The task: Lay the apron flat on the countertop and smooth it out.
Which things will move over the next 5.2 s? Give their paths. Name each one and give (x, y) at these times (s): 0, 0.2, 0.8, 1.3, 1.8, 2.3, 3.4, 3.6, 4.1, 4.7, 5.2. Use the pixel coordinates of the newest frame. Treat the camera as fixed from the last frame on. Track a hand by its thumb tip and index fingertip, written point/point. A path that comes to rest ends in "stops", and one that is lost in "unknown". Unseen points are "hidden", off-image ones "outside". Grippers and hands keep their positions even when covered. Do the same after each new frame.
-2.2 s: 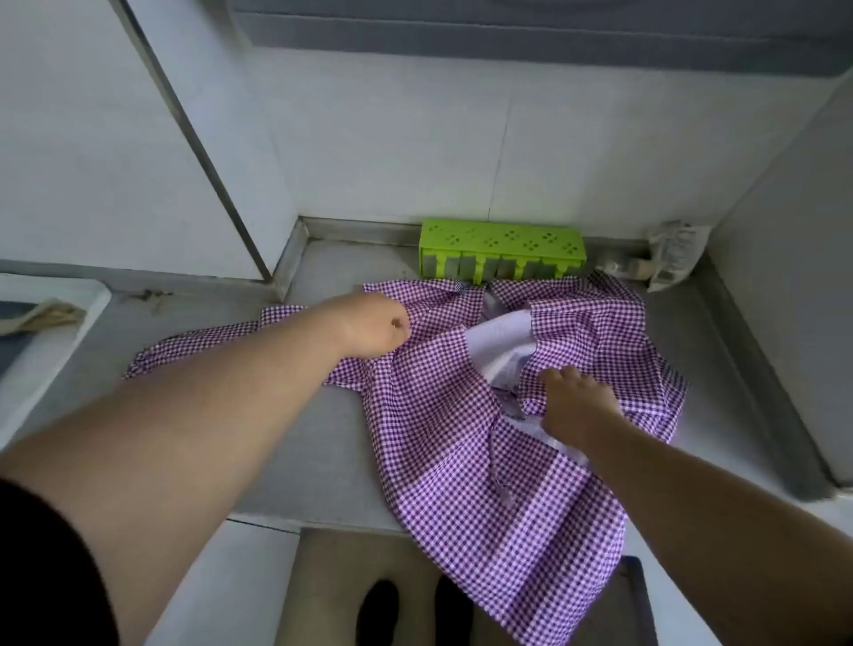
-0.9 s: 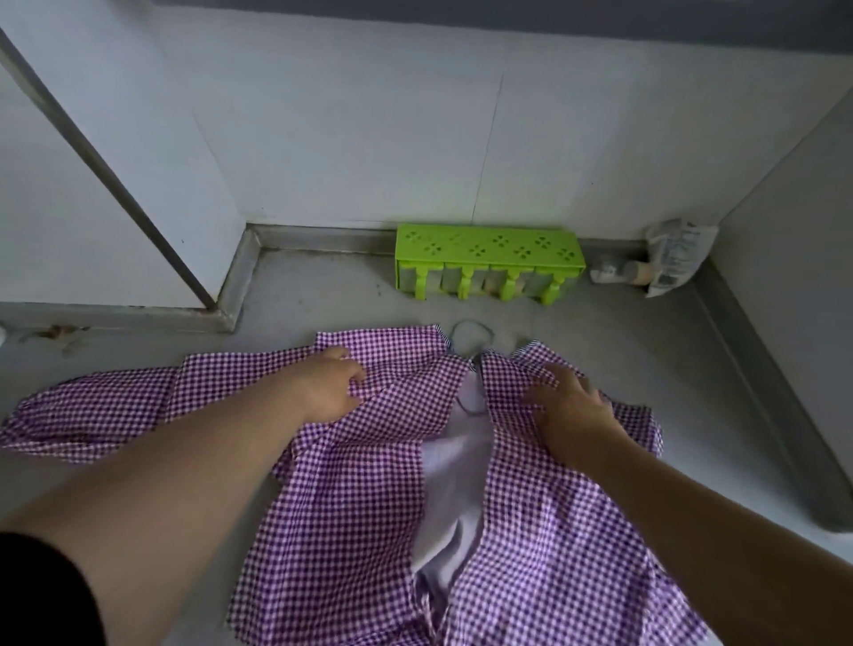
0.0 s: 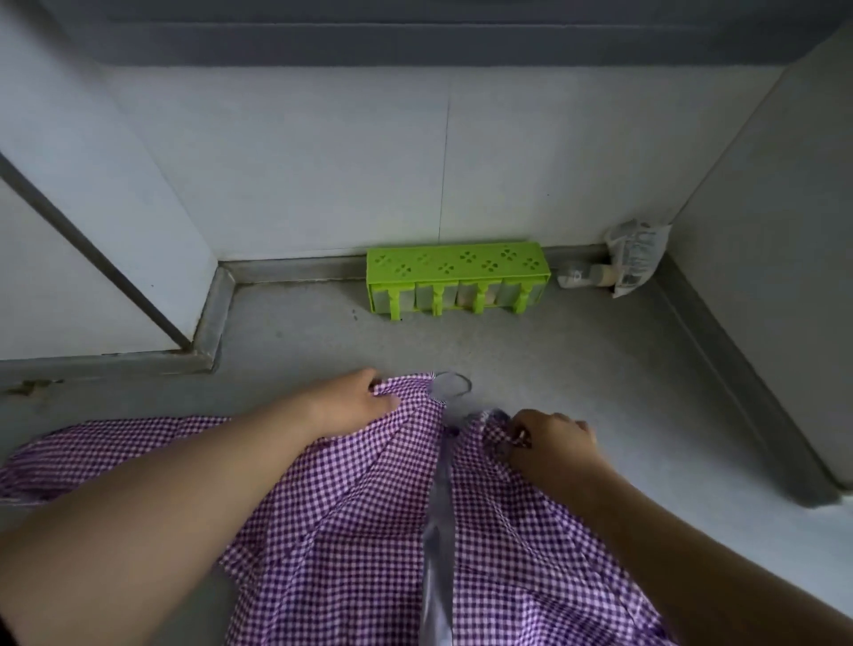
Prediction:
purple checkered apron: (433, 546) (416, 575) outside outside outside outside outside outside outside outside (416, 504)
left hand: (403, 402)/(383, 389) (427, 492)/(455, 417) (380, 515)/(364, 512) outside outside outside outside outside outside (216, 418)/(208, 408) (293, 307)/(270, 318)
right hand: (499, 439)/(507, 435) (448, 466)/(447, 447) outside outside outside outside outside outside outside (672, 427)/(681, 428) (546, 295)/(562, 300)

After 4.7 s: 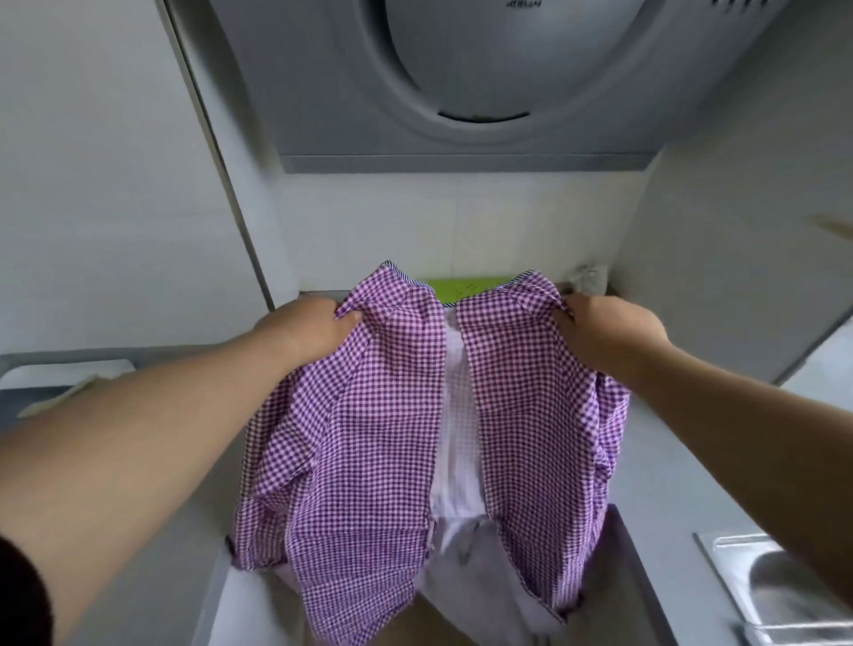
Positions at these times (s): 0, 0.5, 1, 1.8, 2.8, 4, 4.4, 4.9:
purple checkered apron: (440, 459) (443, 405) (454, 401) (454, 424) (441, 420) (443, 436) (437, 425) (428, 424)
left hand: (363, 306)/(345, 319) (374, 291)/(356, 302) (376, 299)/(362, 307) (415, 445)/(416, 387) (423, 451)/(419, 385) (436, 483)/(447, 419) (417, 437)/(425, 407) (334, 419)/(307, 421)
right hand: (557, 302)/(570, 316) (515, 285)/(527, 292) (498, 303)/(503, 310) (475, 392)/(458, 385) (436, 455)/(430, 448) (484, 496)/(475, 419) (438, 438)/(437, 392) (409, 449)/(414, 389)

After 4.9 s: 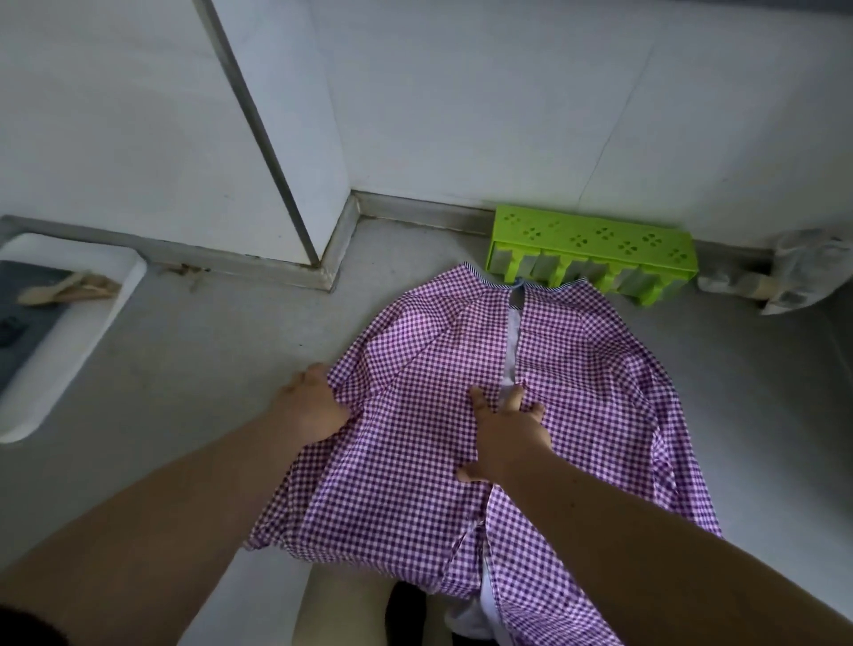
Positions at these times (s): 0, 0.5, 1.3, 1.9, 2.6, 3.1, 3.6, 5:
purple checkered apron: (486, 440) (480, 426) (455, 423) (452, 418) (450, 420) (448, 422) (458, 424) (496, 443)
left hand: (360, 404)/(331, 387) (346, 388)/(358, 404) (280, 391)/(291, 347) (272, 358)/(281, 348) (279, 416)/(261, 371) (294, 409)/(303, 339) (332, 437)/(325, 411) (523, 482)/(541, 392)
right hand: (453, 471)/(479, 381) (455, 464)/(475, 373) (449, 463)/(469, 370) (454, 462)/(472, 372) (451, 462)/(475, 370) (450, 458)/(474, 370) (473, 443)/(517, 382) (720, 526)/(723, 529)

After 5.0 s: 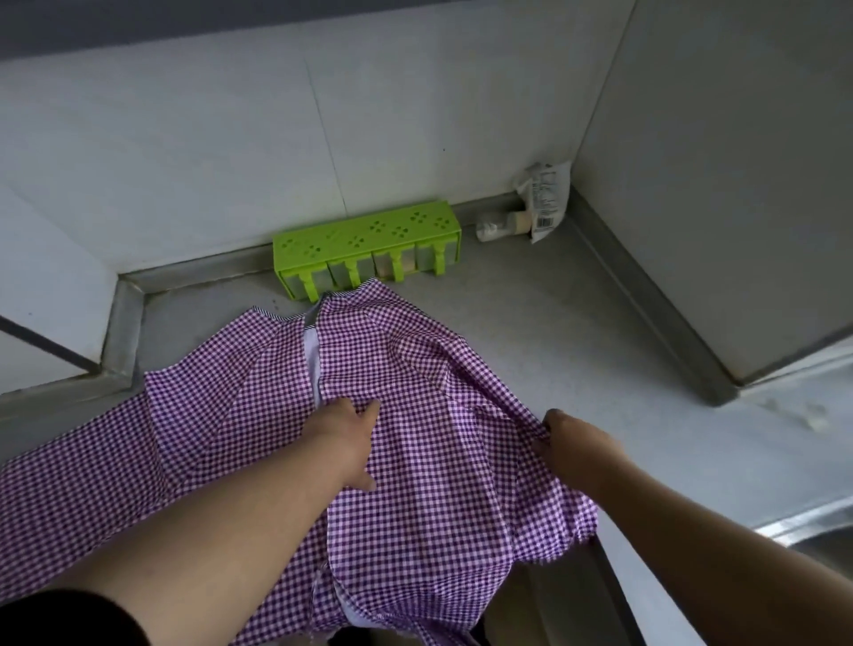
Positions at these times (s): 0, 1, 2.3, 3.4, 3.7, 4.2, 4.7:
purple checkered apron: (340, 459) (340, 450) (347, 436) (343, 432) (347, 428) (342, 457) (333, 462)
left hand: (379, 482)/(372, 391) (450, 429)/(421, 372) (458, 454)/(476, 407) (448, 466)/(472, 394) (439, 466)/(452, 390) (356, 455)/(332, 385) (328, 496)/(301, 413)
right hand: (541, 433)/(548, 434) (532, 423)/(518, 410) (541, 445)/(532, 416) (579, 428)/(563, 406) (555, 391)/(538, 383) (495, 419)/(477, 343) (378, 571)/(357, 549)

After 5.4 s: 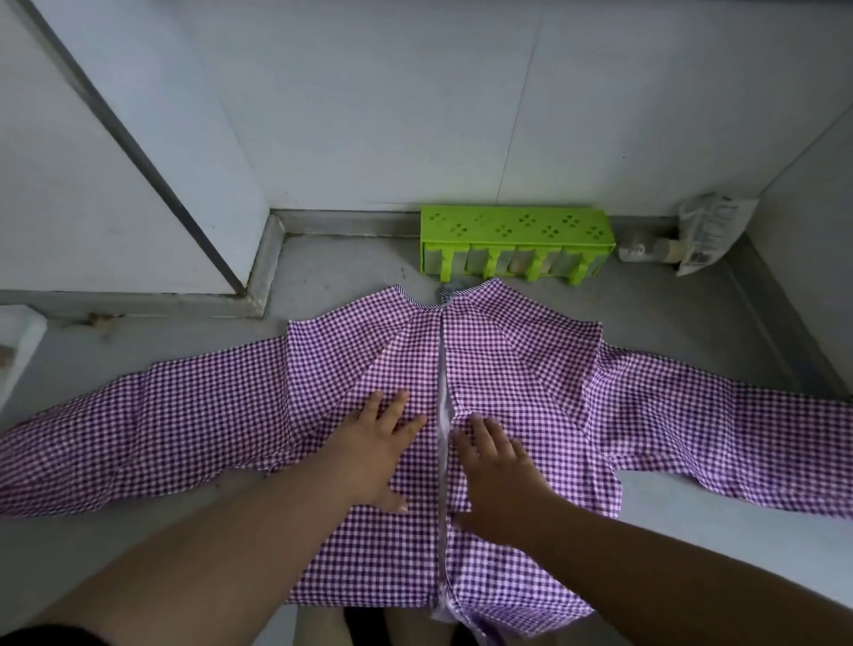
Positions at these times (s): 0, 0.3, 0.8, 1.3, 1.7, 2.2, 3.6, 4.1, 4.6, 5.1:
purple checkered apron: (440, 453) (434, 453) (428, 455) (413, 455) (410, 451) (399, 447) (422, 446) (433, 450) (436, 457) (431, 442)
left hand: (408, 501)/(420, 408) (389, 460)/(391, 395) (346, 426)/(327, 372) (277, 429)/(226, 374) (259, 455)/(227, 384) (194, 465)/(130, 415) (374, 458)/(365, 378) (398, 488)/(406, 384) (406, 402)/(400, 360) (360, 345)/(319, 306)
right hand: (444, 512)/(455, 425) (462, 461)/(467, 393) (416, 472)/(420, 387) (411, 470)/(414, 384) (416, 462)/(413, 378) (406, 453)/(416, 367) (429, 481)/(428, 392) (440, 497)/(439, 495) (542, 442)/(539, 409) (564, 360)/(561, 327)

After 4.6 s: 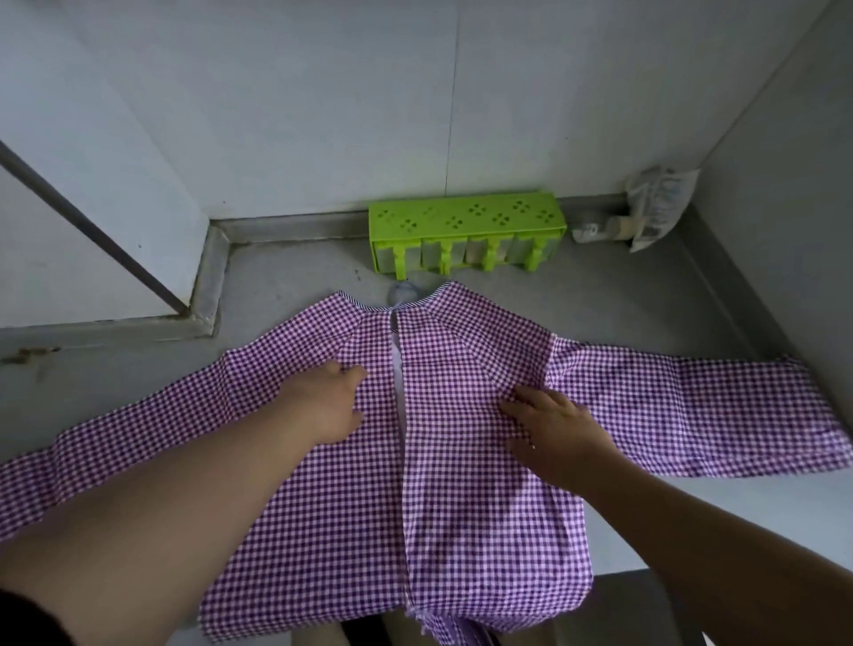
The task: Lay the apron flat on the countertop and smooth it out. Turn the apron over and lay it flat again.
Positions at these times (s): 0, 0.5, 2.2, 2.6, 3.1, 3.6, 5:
purple checkered apron: (403, 459) (399, 444) outside outside hidden outside outside
left hand: (367, 407)/(359, 364) (317, 353)/(271, 316) outside/(186, 339) unknown
right hand: (506, 432)/(503, 399) (523, 346)/(518, 313) (236, 290)/(189, 310) outside unknown

